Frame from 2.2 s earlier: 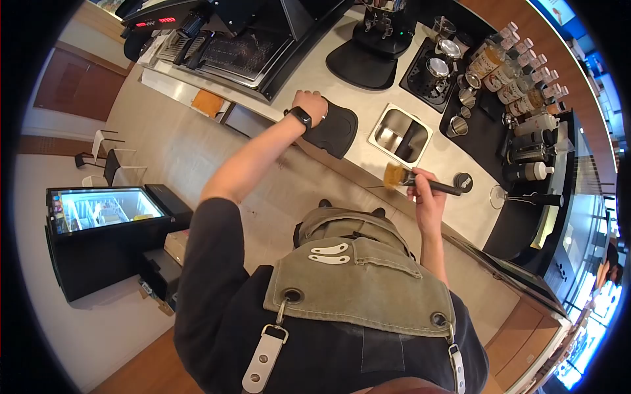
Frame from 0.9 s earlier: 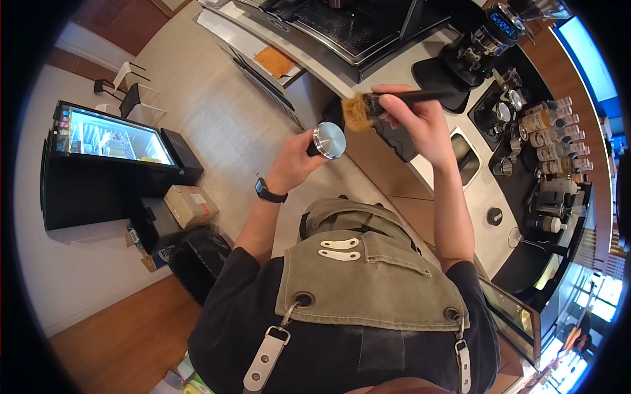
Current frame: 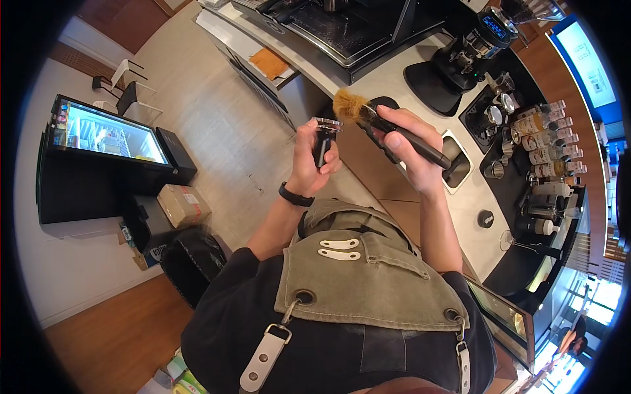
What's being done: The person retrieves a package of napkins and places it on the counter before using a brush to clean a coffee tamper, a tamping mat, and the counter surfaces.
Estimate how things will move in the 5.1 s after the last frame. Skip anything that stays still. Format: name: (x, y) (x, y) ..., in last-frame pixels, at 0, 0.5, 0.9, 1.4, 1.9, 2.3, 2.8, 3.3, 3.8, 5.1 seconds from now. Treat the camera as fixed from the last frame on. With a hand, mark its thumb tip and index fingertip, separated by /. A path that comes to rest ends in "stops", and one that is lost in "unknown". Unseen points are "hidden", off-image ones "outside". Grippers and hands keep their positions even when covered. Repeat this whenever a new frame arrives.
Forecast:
black-handled cleaning brush with tan bristles: (392, 129) (364, 139) (367, 137) (377, 132) (378, 138) (386, 155) (390, 155) (397, 141) (387, 139) (388, 135)
steel coffee tamper with black handle: (323, 139) (317, 140) (309, 135) (311, 141) (309, 140) (308, 130) (315, 146) (327, 151) (318, 148) (323, 137)
left hand: (310, 118)/(334, 132) (296, 120)/(335, 129) (291, 120)/(327, 128) (295, 120)/(326, 132) (293, 122)/(317, 134) (307, 120)/(308, 114) (290, 127)/(323, 129) (307, 129)/(331, 149) (297, 130)/(326, 143) (310, 115)/(320, 125)
right hand: (380, 139)/(376, 113) (361, 147)/(353, 134) (358, 140)/(352, 132) (366, 136)/(357, 124) (370, 139)/(365, 133) (379, 154)/(372, 148) (384, 154)/(376, 148) (389, 138)/(379, 126) (377, 137)/(370, 129) (376, 135)/(372, 126)

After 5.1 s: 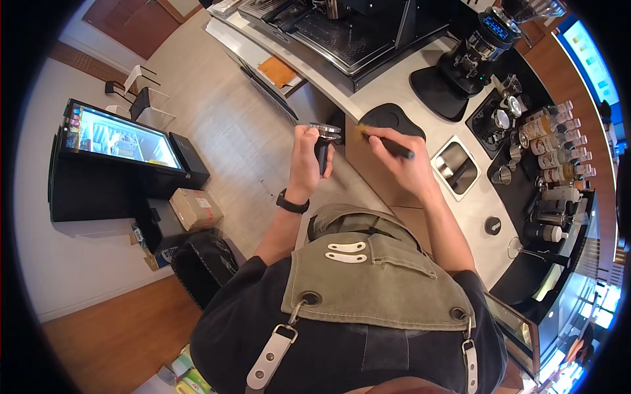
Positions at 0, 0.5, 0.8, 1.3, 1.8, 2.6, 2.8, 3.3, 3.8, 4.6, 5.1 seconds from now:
black-handled cleaning brush with tan bristles: (385, 143) (366, 147) (398, 156) (388, 173) (392, 166) (395, 168) (393, 168) (383, 157) (379, 164) (413, 152) (459, 259)
steel coffee tamper with black handle: (323, 146) (321, 143) (282, 144) (285, 158) (314, 160) (321, 164) (321, 164) (325, 164) (329, 157) (356, 164) (463, 203)
left hand: (309, 125)/(321, 134) (305, 130)/(314, 135) (251, 133)/(281, 122) (263, 144)/(293, 135) (290, 143)/(326, 144) (303, 143)/(330, 153) (299, 147)/(331, 151) (308, 142)/(333, 153) (318, 139)/(330, 146) (360, 150)/(370, 152) (465, 208)/(475, 196)
right hand: (374, 143)/(371, 134) (359, 146)/(356, 134) (388, 152)/(383, 146) (378, 171)/(373, 164) (383, 164)/(378, 156) (385, 166)/(379, 156) (383, 165)/(378, 155) (373, 157)/(368, 150) (366, 164)/(361, 153) (402, 152)/(403, 157) (457, 252)/(453, 249)

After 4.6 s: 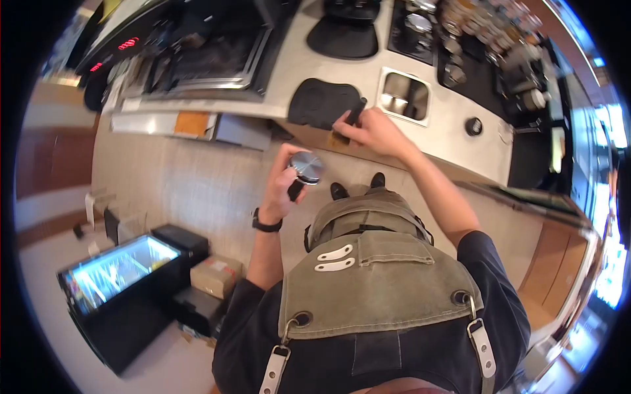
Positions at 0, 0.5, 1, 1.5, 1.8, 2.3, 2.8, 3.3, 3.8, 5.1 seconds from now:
black-handled cleaning brush with tan bristles: (350, 120) (459, 184) (510, 182) (500, 159) (485, 153) (418, 253) (302, 314) (264, 287) (281, 312) (268, 295)
steel coffee tamper with black handle: (303, 173) (432, 130) (463, 116) stops
black rubber tamping mat: (323, 104) (323, 104) (323, 104) (323, 104) (323, 108) (310, 158) (278, 278) (277, 292) (287, 287) (288, 284)
left hand: (294, 163)/(307, 154) (436, 136)/(439, 117) (465, 120)/(466, 112) (411, 101)/(402, 86) (322, 120)/(314, 125) (293, 176)/(295, 156) (258, 296)/(262, 274) (251, 312)/(257, 290) (251, 302)/(260, 281) (251, 299)/(254, 283)
right hand: (339, 128)/(344, 131) (454, 180)/(449, 178) (508, 180)/(505, 173) (501, 157)/(492, 152) (484, 152)/(474, 145) (414, 259)/(401, 255) (307, 317)/(292, 315) (266, 292)/(254, 287) (283, 316)/(272, 314) (273, 299)/(261, 297)

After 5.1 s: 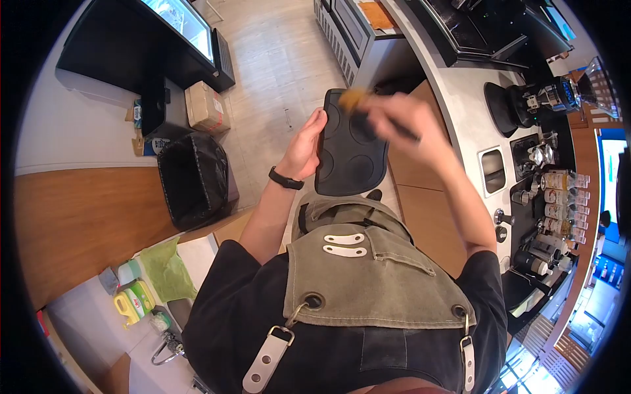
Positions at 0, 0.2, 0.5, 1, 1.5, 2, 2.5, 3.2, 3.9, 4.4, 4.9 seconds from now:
black-handled cleaning brush with tan bristles: (380, 115) (372, 155) (374, 168) (396, 149) (423, 114) (382, 138) (411, 115) (377, 161) (391, 157) (387, 175) (413, 148)
black rubber tamping mat: (353, 144) (350, 137) (344, 128) (337, 119) (361, 126) (363, 127) (357, 128) (364, 123) (352, 107) (346, 91) (351, 92)
left hand: (323, 109)/(341, 106) (319, 109)/(336, 107) (306, 104)/(322, 97) (301, 100)/(316, 93) (326, 111)/(335, 105) (326, 113)/(336, 106) (326, 113)/(334, 109) (327, 110)/(334, 107) (304, 99)/(315, 83) (300, 86)/(309, 78) (304, 86)/(312, 83)
right hand: (376, 123)/(367, 110) (370, 160)/(360, 150) (371, 178)/(361, 167) (387, 147)/(381, 138) (411, 116)/(401, 107) (376, 137)/(371, 122) (402, 116)/(398, 103) (378, 151)/(369, 139) (388, 159)/(380, 148) (390, 170)/(381, 160) (406, 148)/(400, 138)

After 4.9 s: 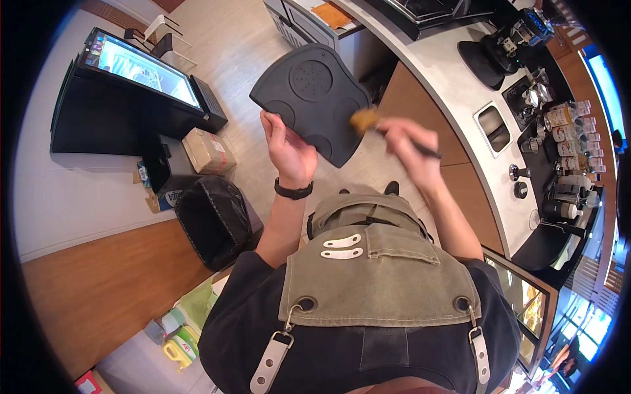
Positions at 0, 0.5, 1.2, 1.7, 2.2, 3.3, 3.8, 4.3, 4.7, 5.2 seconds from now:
black-handled cleaning brush with tan bristles: (394, 135) (410, 110) (421, 88) (397, 125) (392, 95) (401, 68) (392, 112) (435, 69) (399, 106) (382, 123)
black rubber tamping mat: (314, 103) (325, 111) (332, 118) (340, 127) (339, 127) (340, 126) (327, 105) (339, 104) (326, 104) (324, 99)
left hand: (272, 112)/(278, 107) (279, 118)/(286, 95) (290, 119)/(296, 98) (294, 123)/(304, 104) (302, 125)/(307, 109) (305, 122)/(314, 112) (266, 109)/(300, 84) (312, 114)/(329, 104) (307, 118)/(318, 109) (307, 115)/(316, 105)
right hand: (387, 137)/(379, 130) (408, 104)/(394, 102) (423, 83)/(408, 77) (386, 132)/(376, 119) (383, 96)/(373, 85) (396, 68)/(390, 57) (384, 111)/(388, 97) (427, 65)/(426, 53) (390, 110)/(381, 108) (377, 124)/(368, 119)

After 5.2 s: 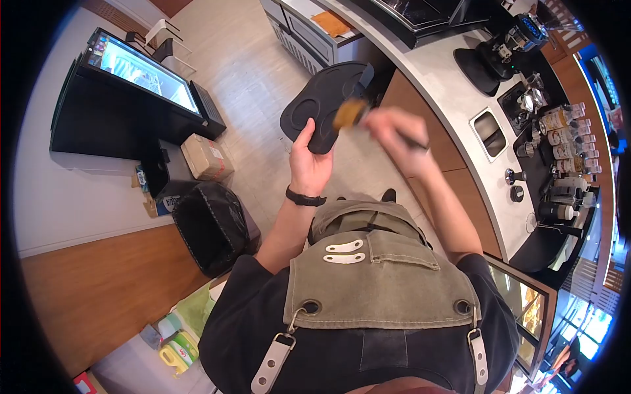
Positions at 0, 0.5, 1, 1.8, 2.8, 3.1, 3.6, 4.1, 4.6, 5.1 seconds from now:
black-handled cleaning brush with tan bristles: (381, 127) (366, 155) (384, 101) (362, 166) (425, 68) (404, 83) (398, 115) (372, 138) (429, 97) (450, 99)
black rubber tamping mat: (324, 104) (326, 103) (316, 104) (319, 101) (307, 100) (329, 101) (310, 97) (308, 94) (350, 100) (403, 98)
left hand: (307, 120)/(317, 111) (304, 119)/(316, 108) (297, 115)/(306, 103) (297, 110)/(303, 99) (285, 115)/(293, 102) (294, 121)/(303, 105) (297, 123)/(295, 102) (295, 123)/(291, 102) (318, 126)/(320, 101) (404, 127)/(404, 92)
right hand: (377, 128)/(367, 124) (362, 157)/(355, 149) (393, 121)/(376, 105) (367, 175)/(360, 170) (420, 63)/(413, 56) (402, 83)/(400, 72) (391, 111)/(383, 119) (361, 146)/(359, 147) (419, 108)/(425, 86) (437, 101)/(443, 87)

